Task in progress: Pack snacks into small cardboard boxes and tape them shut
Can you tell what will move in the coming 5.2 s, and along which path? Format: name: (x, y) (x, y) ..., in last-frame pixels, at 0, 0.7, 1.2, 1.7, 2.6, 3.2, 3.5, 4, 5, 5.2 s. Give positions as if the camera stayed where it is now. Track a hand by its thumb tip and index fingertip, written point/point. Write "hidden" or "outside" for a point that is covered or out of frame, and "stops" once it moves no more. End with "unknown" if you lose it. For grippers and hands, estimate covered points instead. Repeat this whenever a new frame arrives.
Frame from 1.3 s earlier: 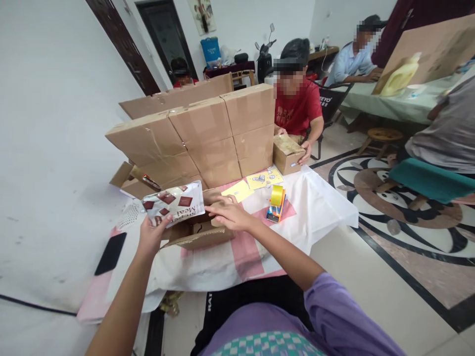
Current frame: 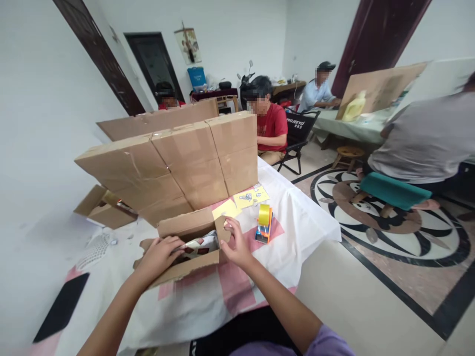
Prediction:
white and brown snack packet: (196, 246) (190, 247) (187, 240) hidden hidden hidden hidden hidden hidden hidden
orange and blue tape dispenser with yellow roll: (264, 223) (264, 223) (264, 223) (264, 223) (260, 246) (254, 254) (259, 253) (263, 265) (259, 226) (260, 225)
strip of clear tape: hidden hidden hidden hidden hidden (252, 283) (255, 295) (261, 317) hidden hidden
left hand: (184, 249)/(186, 251) (148, 287)/(142, 243) (169, 246)/(157, 231) (188, 263)/(188, 244) (211, 258)/(211, 250) (254, 285)/(248, 295) unknown
right hand: (223, 242)/(227, 221) (217, 243)/(209, 228) (211, 230)/(214, 211) (247, 220)/(251, 205) (259, 235)/(255, 234) (261, 248)/(254, 253) (268, 240)/(260, 246) (274, 245)/(268, 253) (260, 216)/(258, 214) (263, 218)/(265, 216)

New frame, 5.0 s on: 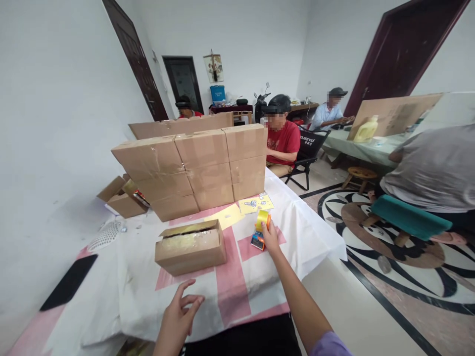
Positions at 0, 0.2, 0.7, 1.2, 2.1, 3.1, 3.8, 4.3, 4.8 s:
strip of clear tape: hidden hidden (219, 285) (216, 233) hidden (204, 231) hidden hidden hidden
left hand: (203, 292)/(194, 282) (205, 288)/(196, 278) (215, 282)/(208, 271) (186, 255)/(180, 242) (191, 255)/(189, 237) (205, 253)/(208, 238) stops
right hand: (262, 220)/(260, 219) (264, 222)/(267, 222) (219, 288)/(219, 286) (218, 232)/(221, 238) unknown

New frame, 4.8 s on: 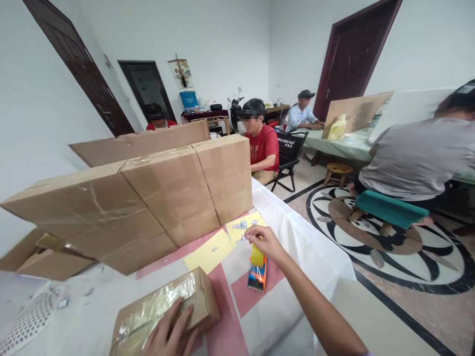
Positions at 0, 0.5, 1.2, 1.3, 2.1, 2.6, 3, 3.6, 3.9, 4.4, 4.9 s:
small cardboard box: (164, 322) (164, 325) (168, 320) (170, 317) (171, 309) (170, 310) (172, 310) (172, 311) (171, 312) (166, 322) (161, 326)
small white sticker: (243, 237) (220, 276) (220, 278) (219, 279) (212, 288) (210, 293) (210, 292) (210, 294) (209, 293) (210, 296) hidden
right hand: (245, 234)/(243, 235) (221, 275)/(223, 274) (220, 275)/(222, 272) (220, 275)/(222, 271) (215, 284)/(213, 279) (212, 291)/(211, 288) (213, 293)/(206, 293) (212, 298)/(206, 297) (213, 300)/(206, 292) (216, 315)/(207, 294) (210, 311)/(207, 286)

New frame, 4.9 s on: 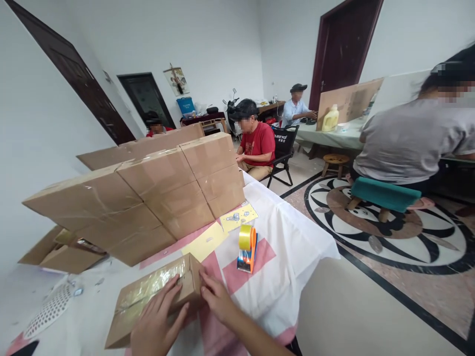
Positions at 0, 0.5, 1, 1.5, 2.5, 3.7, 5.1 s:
small cardboard box: (156, 299) (148, 309) (146, 315) (149, 321) (252, 181) (164, 201) (164, 201)
small cardboard box: (63, 252) (63, 252) (63, 252) (63, 252) (63, 252) (44, 253) (153, 299)
left hand: (186, 303)/(182, 284) (185, 304)/(181, 285) (185, 306)/(181, 287) (175, 318)/(178, 298) (186, 336)/(189, 310) (61, 233)/(56, 231) (74, 346)/outside
right hand: (198, 287)/(198, 269) (199, 289)/(198, 271) (198, 292)/(198, 272) (190, 334)/(190, 262) (253, 196)/(265, 181) (203, 336)/(193, 318) unknown

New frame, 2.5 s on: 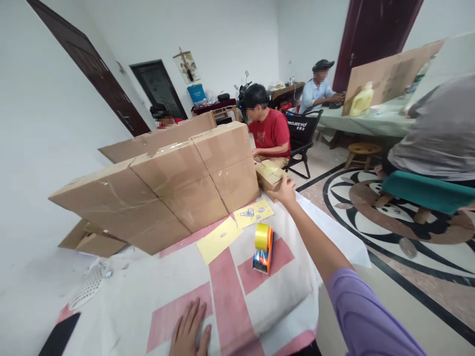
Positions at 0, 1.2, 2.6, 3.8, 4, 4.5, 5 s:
small cardboard box: (270, 177) (177, 204) (177, 204) hidden hidden hidden hidden
small cardboard box: (93, 240) (76, 241) (170, 294) (177, 292) (160, 290) (85, 334) (127, 328)
purple and white packet: hidden hidden (38, 260) (39, 260) (94, 281) (146, 301) (107, 279)
left hand: (202, 328)/(205, 305) (88, 224)/(84, 222) (104, 331)/(111, 343) (1, 272)/(18, 266) (37, 296)/(47, 283) (148, 348)/(110, 351) (111, 311)/(123, 303)
right hand: (270, 192)/(284, 176) (219, 330)/(209, 311) unknown

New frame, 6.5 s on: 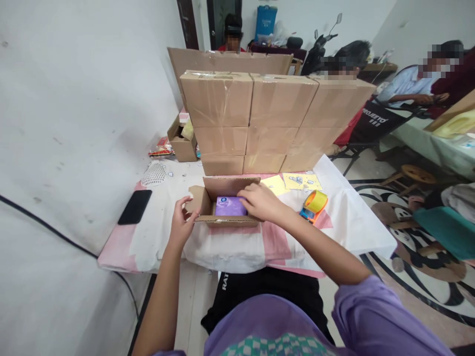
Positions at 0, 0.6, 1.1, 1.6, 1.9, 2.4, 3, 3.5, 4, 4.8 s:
small cardboard box: (229, 203) (237, 204) (235, 205) (241, 213) stops
orange and blue tape dispenser with yellow roll: (314, 207) (314, 207) (314, 207) (320, 221) (305, 239) (316, 236) (322, 261) (324, 209) (329, 221) (329, 221)
strip of clear tape: hidden hidden hidden hidden hidden (301, 258) (293, 268) (231, 267) (261, 270) (264, 214)
left hand: (198, 210)/(193, 197) (210, 206)/(201, 186) (237, 216)/(237, 196) (242, 225)/(244, 209) (304, 255)/(298, 252) (304, 266)/(298, 273) (291, 272)/(287, 272) (235, 254)/(225, 240) (261, 268)/(244, 238) (244, 223)/(245, 204)
right hand: (242, 199)/(241, 199) (269, 189)/(266, 175) (334, 210)/(343, 207) (333, 216)/(325, 215) (328, 241)/(308, 240) (333, 234)/(318, 237) (332, 242)/(324, 247) (320, 201)/(315, 196) (273, 261)/(271, 256) (266, 206)/(267, 210)

